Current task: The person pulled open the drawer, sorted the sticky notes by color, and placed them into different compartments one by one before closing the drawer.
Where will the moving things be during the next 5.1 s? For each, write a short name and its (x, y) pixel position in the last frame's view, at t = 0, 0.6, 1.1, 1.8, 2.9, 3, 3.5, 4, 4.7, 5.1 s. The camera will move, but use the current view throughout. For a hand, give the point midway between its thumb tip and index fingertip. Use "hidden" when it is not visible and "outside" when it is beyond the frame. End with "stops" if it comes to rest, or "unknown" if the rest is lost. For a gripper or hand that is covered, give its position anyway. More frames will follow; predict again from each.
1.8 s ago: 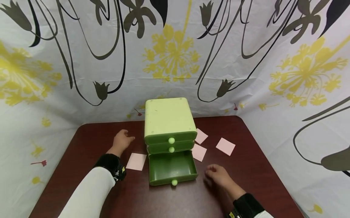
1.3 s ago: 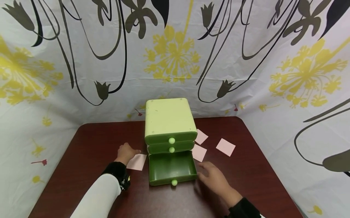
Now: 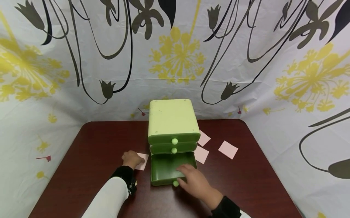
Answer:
pink sticky note: (140, 161) (141, 161) (138, 161) (143, 165) (171, 169) stops
left hand: (138, 160) (139, 159) (135, 159) (141, 163) (170, 169) (170, 170) (169, 168) (168, 165) (172, 168) (186, 176)
right hand: (178, 176) (179, 177) (185, 176) (192, 176) (196, 179) (196, 179) (197, 179) (197, 179) (204, 172) (209, 164)

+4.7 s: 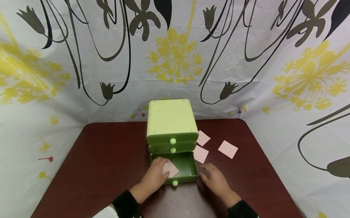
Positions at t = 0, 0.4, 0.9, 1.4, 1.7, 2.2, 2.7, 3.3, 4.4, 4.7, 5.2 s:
pink sticky note: (201, 154) (201, 154) (201, 154) (200, 153) (199, 152) (201, 157) (207, 159) (207, 159) (174, 167) stops
left hand: (170, 168) (184, 176) (195, 183) (198, 183) (197, 183) (196, 182) (191, 180) (168, 174) (152, 176) stops
right hand: (202, 171) (208, 163) (206, 155) (203, 156) (202, 157) (205, 159) (214, 162) (215, 160) (179, 166) (179, 166) (181, 163)

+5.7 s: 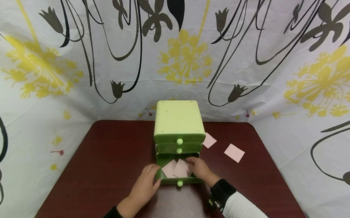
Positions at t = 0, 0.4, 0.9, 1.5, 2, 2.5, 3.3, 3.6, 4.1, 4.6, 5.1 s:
pink sticky note: (234, 153) (234, 153) (234, 153) (233, 151) (233, 151) (233, 151) (236, 162) (236, 165) (225, 163) (204, 161) (186, 166)
left hand: (163, 175) (169, 175) (176, 177) (189, 183) (193, 184) unknown
right hand: (189, 164) (198, 161) (223, 153) (235, 153) (236, 153) (237, 155) (240, 161) (242, 163) (231, 161) (210, 160) (190, 163)

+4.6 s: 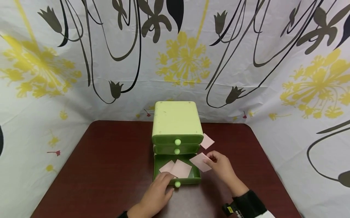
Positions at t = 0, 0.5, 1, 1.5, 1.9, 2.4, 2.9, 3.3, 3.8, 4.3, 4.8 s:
pink sticky note: (202, 162) (184, 166) (173, 168) (172, 168) (173, 168) stops
left hand: (176, 185) (172, 185) (168, 186) (168, 187) (169, 186) (174, 185) (180, 185) (188, 189) (194, 193) stops
right hand: (208, 161) (188, 164) (178, 165) (177, 165) (180, 164) (185, 163) (204, 156) (212, 148) (213, 148) (212, 145) (211, 144)

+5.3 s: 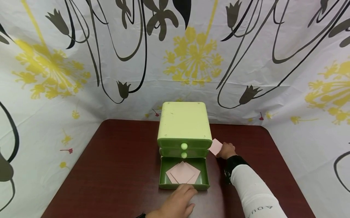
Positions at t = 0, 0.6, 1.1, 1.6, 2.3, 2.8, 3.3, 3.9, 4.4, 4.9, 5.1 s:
pink sticky note: (215, 147) (217, 152) (221, 161) (221, 165) (200, 168) (183, 171) (181, 173) stops
left hand: (198, 200) (197, 201) (195, 202) (185, 197) (169, 189) (164, 187) (161, 186) (160, 184) (152, 176) (148, 161) (147, 154)
right hand: (223, 152) (225, 159) (229, 167) (230, 169) (209, 169) (191, 171) (189, 172) (191, 168) (204, 165) (222, 173) (223, 180)

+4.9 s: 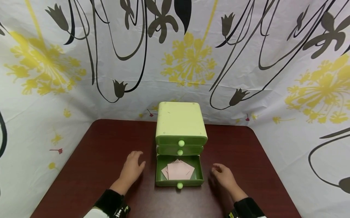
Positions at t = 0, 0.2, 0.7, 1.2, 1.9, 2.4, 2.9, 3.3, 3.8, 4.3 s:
green plastic drawer with round knob: (179, 171) (179, 171) (179, 171) (179, 171) (179, 171) (179, 171) (179, 171) (180, 171) (179, 164) (178, 159)
left hand: (145, 159) (144, 152) (145, 131) (153, 115) (160, 105) (164, 102) stops
right hand: (216, 168) (217, 174) (207, 190) (197, 195) (185, 192) (182, 191) (181, 187) (181, 186) (180, 177) (179, 169)

